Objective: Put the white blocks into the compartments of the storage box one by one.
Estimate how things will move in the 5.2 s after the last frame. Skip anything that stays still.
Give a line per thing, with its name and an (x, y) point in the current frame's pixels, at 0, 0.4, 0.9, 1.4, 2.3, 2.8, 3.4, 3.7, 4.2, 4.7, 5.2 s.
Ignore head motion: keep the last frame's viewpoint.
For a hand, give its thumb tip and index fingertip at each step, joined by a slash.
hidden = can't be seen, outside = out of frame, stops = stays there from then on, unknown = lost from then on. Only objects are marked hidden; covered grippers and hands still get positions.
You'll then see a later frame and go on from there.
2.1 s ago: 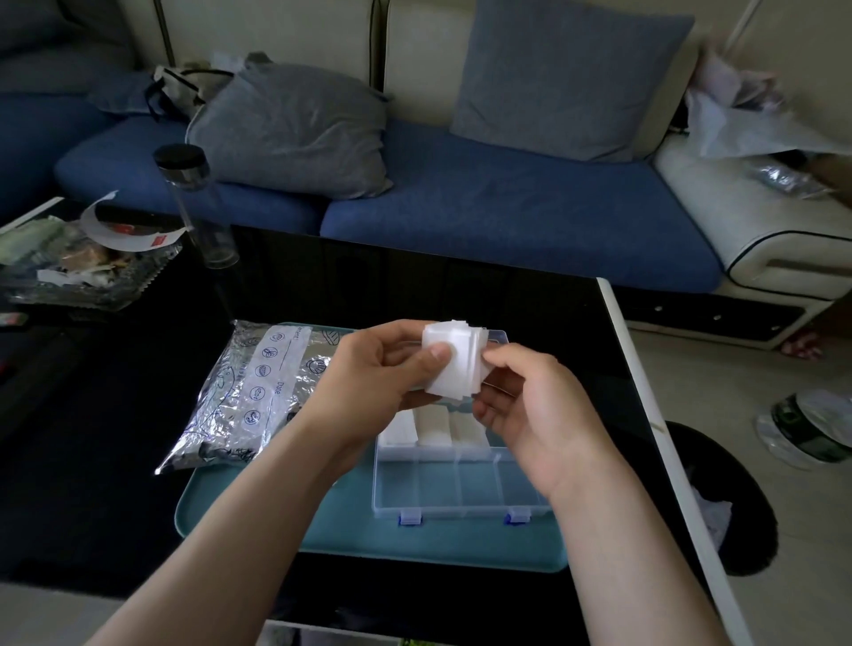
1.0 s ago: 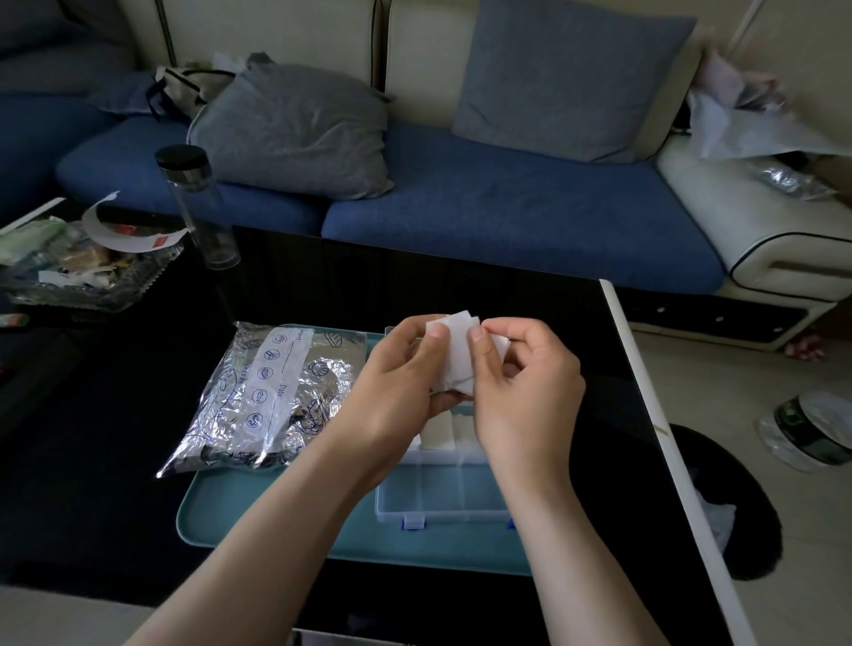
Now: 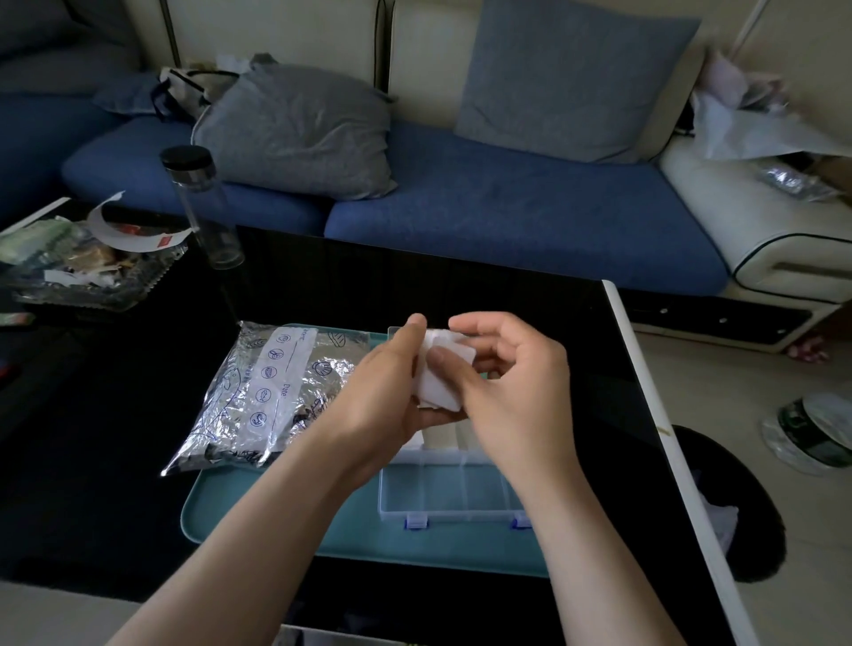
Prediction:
stack of white pads: (443, 368) (433, 378) (433, 387) (429, 355) (411, 363) (420, 406) (413, 412) (407, 388) (434, 380) (457, 368) (451, 412)
left hand: (422, 326)/(467, 346) (423, 377)/(453, 369) (435, 393)/(451, 391) (426, 360)/(425, 345) (391, 345)/(438, 344) (415, 355)/(448, 375) (410, 421)/(446, 412) (398, 395)/(423, 371) (436, 327)/(452, 342) (448, 373)/(461, 359) (416, 440)/(415, 410)
right hand: (434, 351)/(453, 329) (411, 426)/(428, 327) (416, 420)/(422, 329) (422, 371)/(427, 353) (389, 398)/(419, 355) (395, 446)/(421, 380) (392, 445)/(422, 428) (434, 407)/(439, 387) (410, 407)/(429, 375) (457, 380)/(452, 360) (466, 409)/(460, 398)

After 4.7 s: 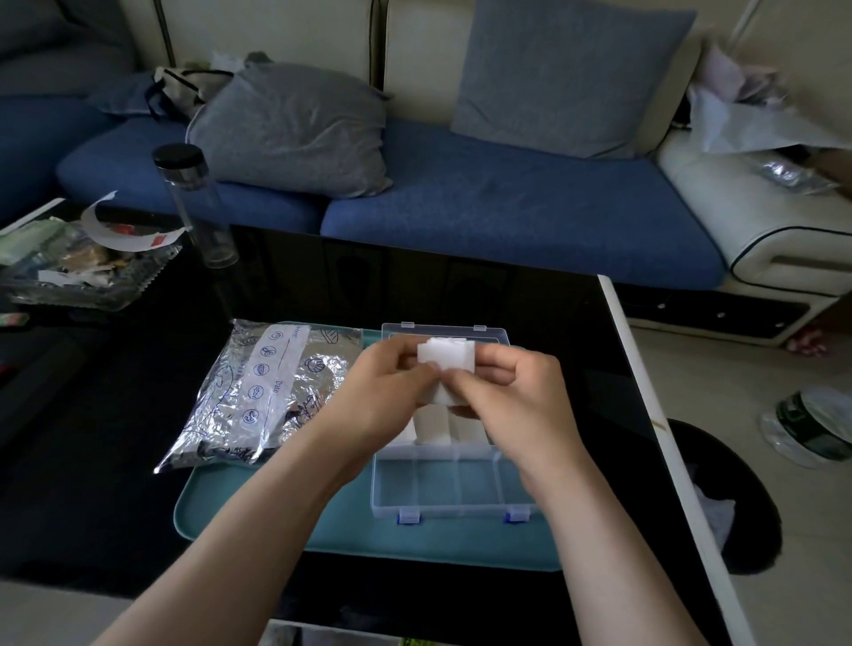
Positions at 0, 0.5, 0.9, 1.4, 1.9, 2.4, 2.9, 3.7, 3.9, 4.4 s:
stack of white pads: (447, 362) (444, 407) (432, 418) stops
left hand: (438, 368)/(452, 354) (408, 435)/(408, 405) (402, 437)/(402, 405) (425, 446)/(411, 401) (439, 449)/(413, 396) (450, 448)/(426, 387) (448, 449)/(424, 389) (454, 455)/(427, 382) (453, 453)/(443, 369) (454, 454)/(433, 384)
right hand: (447, 375)/(442, 354) (459, 404)/(453, 393) (437, 412)/(455, 379) (432, 396)/(445, 395) (435, 400)/(438, 385) (441, 397)/(435, 386) (441, 392)/(439, 386) (466, 389)/(451, 391) (456, 389)/(446, 392) (457, 408)/(453, 411)

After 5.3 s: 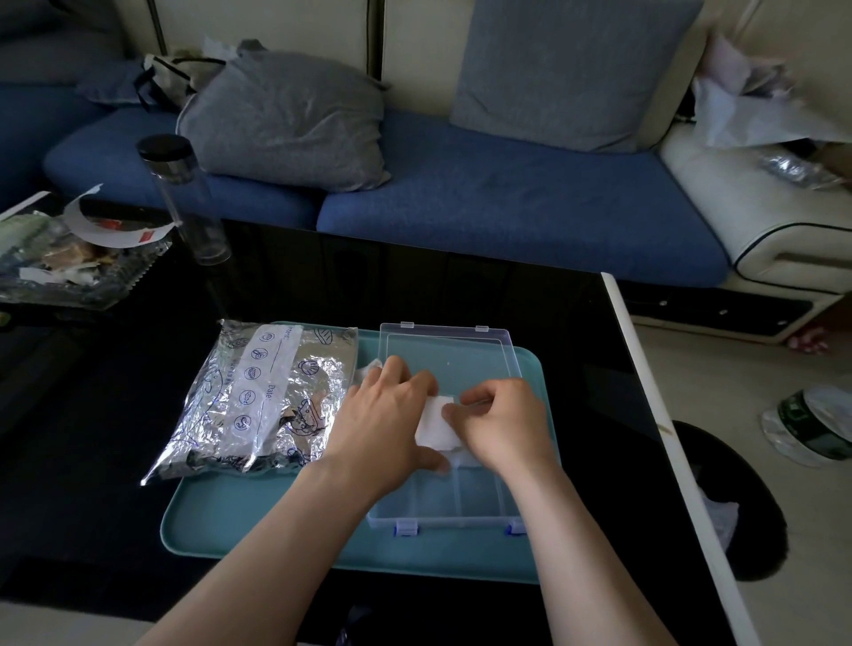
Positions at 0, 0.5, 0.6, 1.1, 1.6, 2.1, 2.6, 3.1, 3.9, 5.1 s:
stack of white pads: (437, 424) (432, 424) (432, 426) (420, 426) (387, 424) stops
loose bunch of white pads: hidden hidden hidden hidden hidden (349, 385) (336, 363) (330, 385) (312, 364) (341, 360)
silver foil bag: (256, 397) (256, 397) (256, 397) (256, 397) (239, 403) (223, 399) (215, 397) (218, 398) (211, 398) (220, 399)
clear plastic storage box: (453, 458) (447, 459) (445, 459) (431, 469) (432, 441) stops
left hand: (453, 470)/(433, 387) (436, 434)/(429, 402) (430, 429)/(431, 401) (391, 428)/(410, 418) (357, 376)/(331, 347) (306, 371)/(294, 351) (291, 368)/(288, 350) (282, 374)/(284, 340) (271, 364)/(273, 347) (305, 364)/(281, 340)
right hand: (448, 407)/(458, 403) (439, 420)/(455, 422) (431, 418)/(449, 413) (411, 434)/(420, 410) (444, 411)/(430, 409) (380, 371)/(365, 325) (366, 343)/(352, 341) (340, 383)/(331, 372) (322, 395)/(319, 369) (362, 371)/(346, 354)

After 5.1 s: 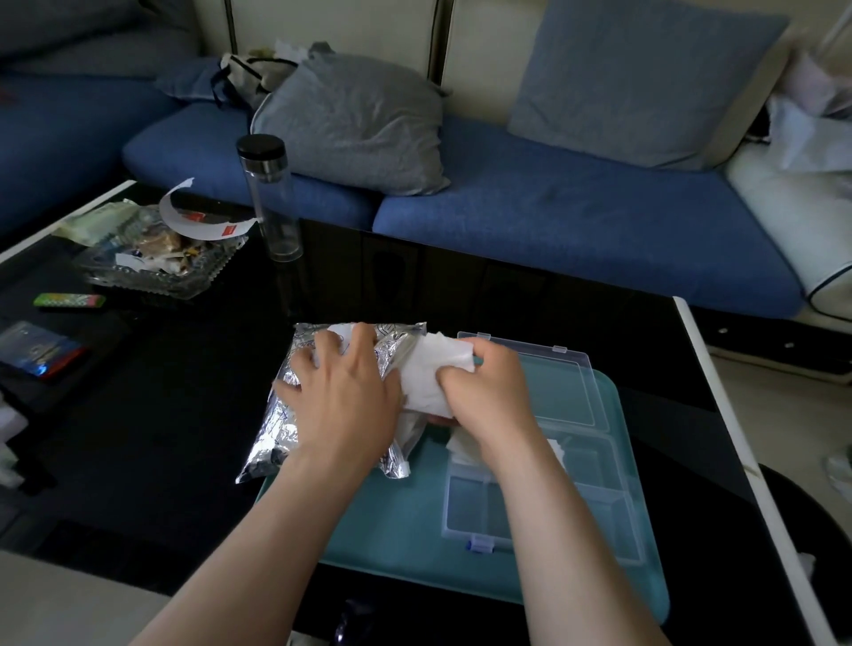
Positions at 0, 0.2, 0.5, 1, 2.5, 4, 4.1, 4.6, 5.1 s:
loose bunch of white pads: (433, 372) (453, 375) (492, 362) (542, 369) (550, 407) (546, 401) (545, 403) (553, 407) (550, 399)
silver foil bag: (311, 400) (311, 398) (335, 399) stops
left hand: (393, 372)/(369, 346) (406, 362)/(366, 353) (430, 308)/(429, 330) (539, 349)/(555, 358) (547, 397)/(549, 388) (528, 376)/(533, 361) (529, 376)/(533, 359) (555, 389)/(556, 383) (526, 371)/(535, 369)
right hand: (451, 384)/(433, 364) (483, 384)/(460, 365) (511, 370)/(505, 349) (555, 359)/(614, 327) (584, 385)/(595, 369) (617, 386)/(623, 353) (629, 380)/(629, 357) (573, 402)/(585, 361) (610, 388)/(609, 365)

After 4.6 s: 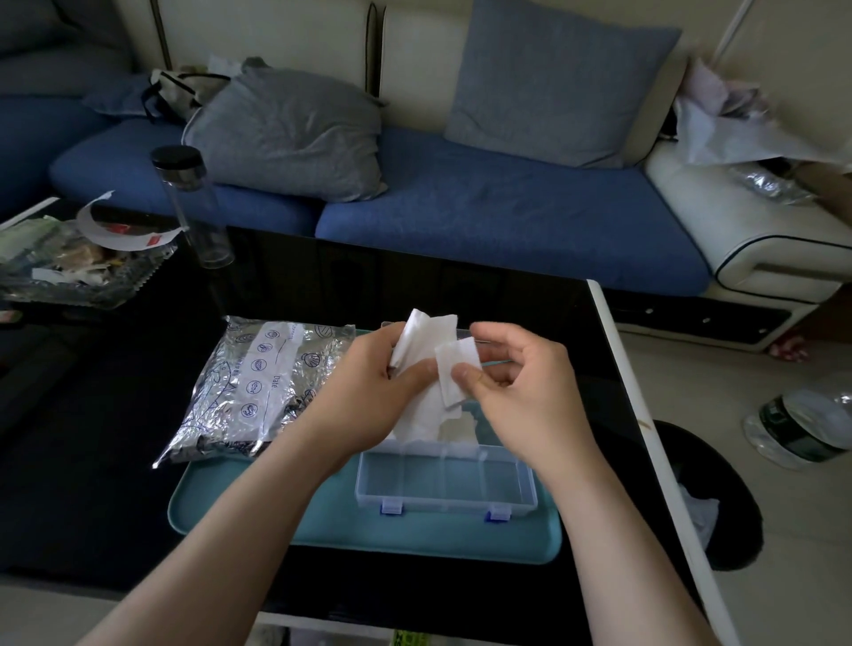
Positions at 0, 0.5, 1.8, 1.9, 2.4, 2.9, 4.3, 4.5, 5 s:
loose bunch of white pads: (431, 370) (430, 364) (423, 366) (423, 366) (427, 372) (437, 365) (445, 372) (446, 367) (450, 356)
left hand: (437, 356)/(440, 351) (415, 344)/(426, 342) (408, 341)/(426, 352) (405, 340)/(425, 351) (414, 344)/(433, 362) (416, 346)/(434, 352) (434, 344)/(469, 353) (425, 335)/(457, 347) (426, 360)/(401, 298)
right hand: (455, 367)/(464, 329) (483, 350)/(480, 331) (457, 386)/(445, 362) (469, 378)/(455, 357) (440, 388)/(441, 346) (467, 354)/(468, 339) (452, 353)/(480, 319) (461, 348)/(489, 316) (480, 337)/(495, 308)

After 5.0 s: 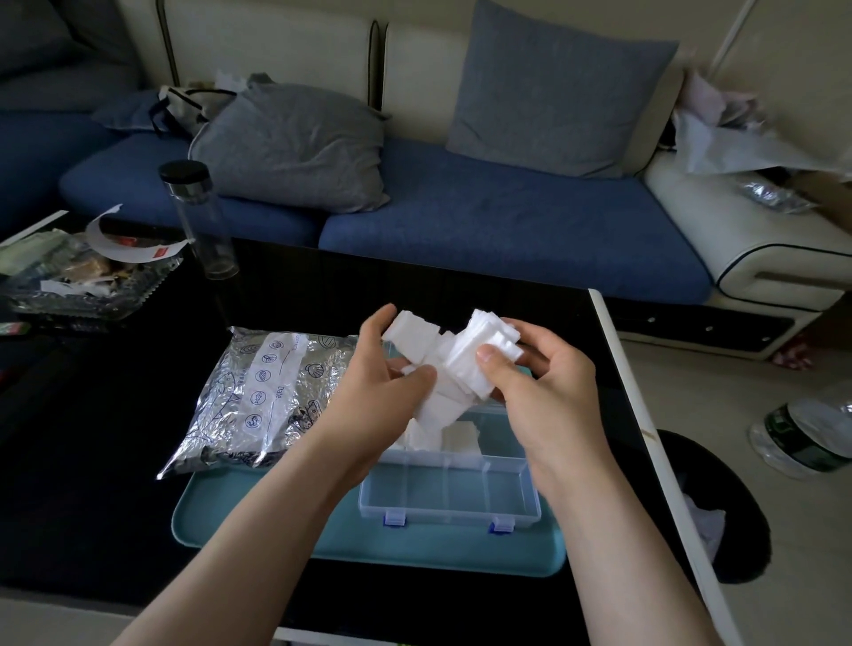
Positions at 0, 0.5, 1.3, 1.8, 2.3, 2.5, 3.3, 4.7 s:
loose bunch of white pads: (453, 366) (449, 398) (444, 378) (445, 376) (449, 382) (456, 378) (458, 385) (366, 351)
left hand: (428, 370)/(404, 309) (437, 360)/(453, 383) (435, 358)/(441, 369) (434, 348)/(449, 362) (448, 360)/(457, 366) (448, 364)/(459, 375) (456, 369)/(465, 393) (350, 328)/(363, 343)
right hand: (482, 348)/(496, 319) (468, 377)/(468, 360) (498, 348)/(501, 340) (476, 359)/(476, 338) (460, 364)/(480, 328) (427, 396)/(469, 309) (437, 385)/(459, 352) (412, 361)/(403, 366)

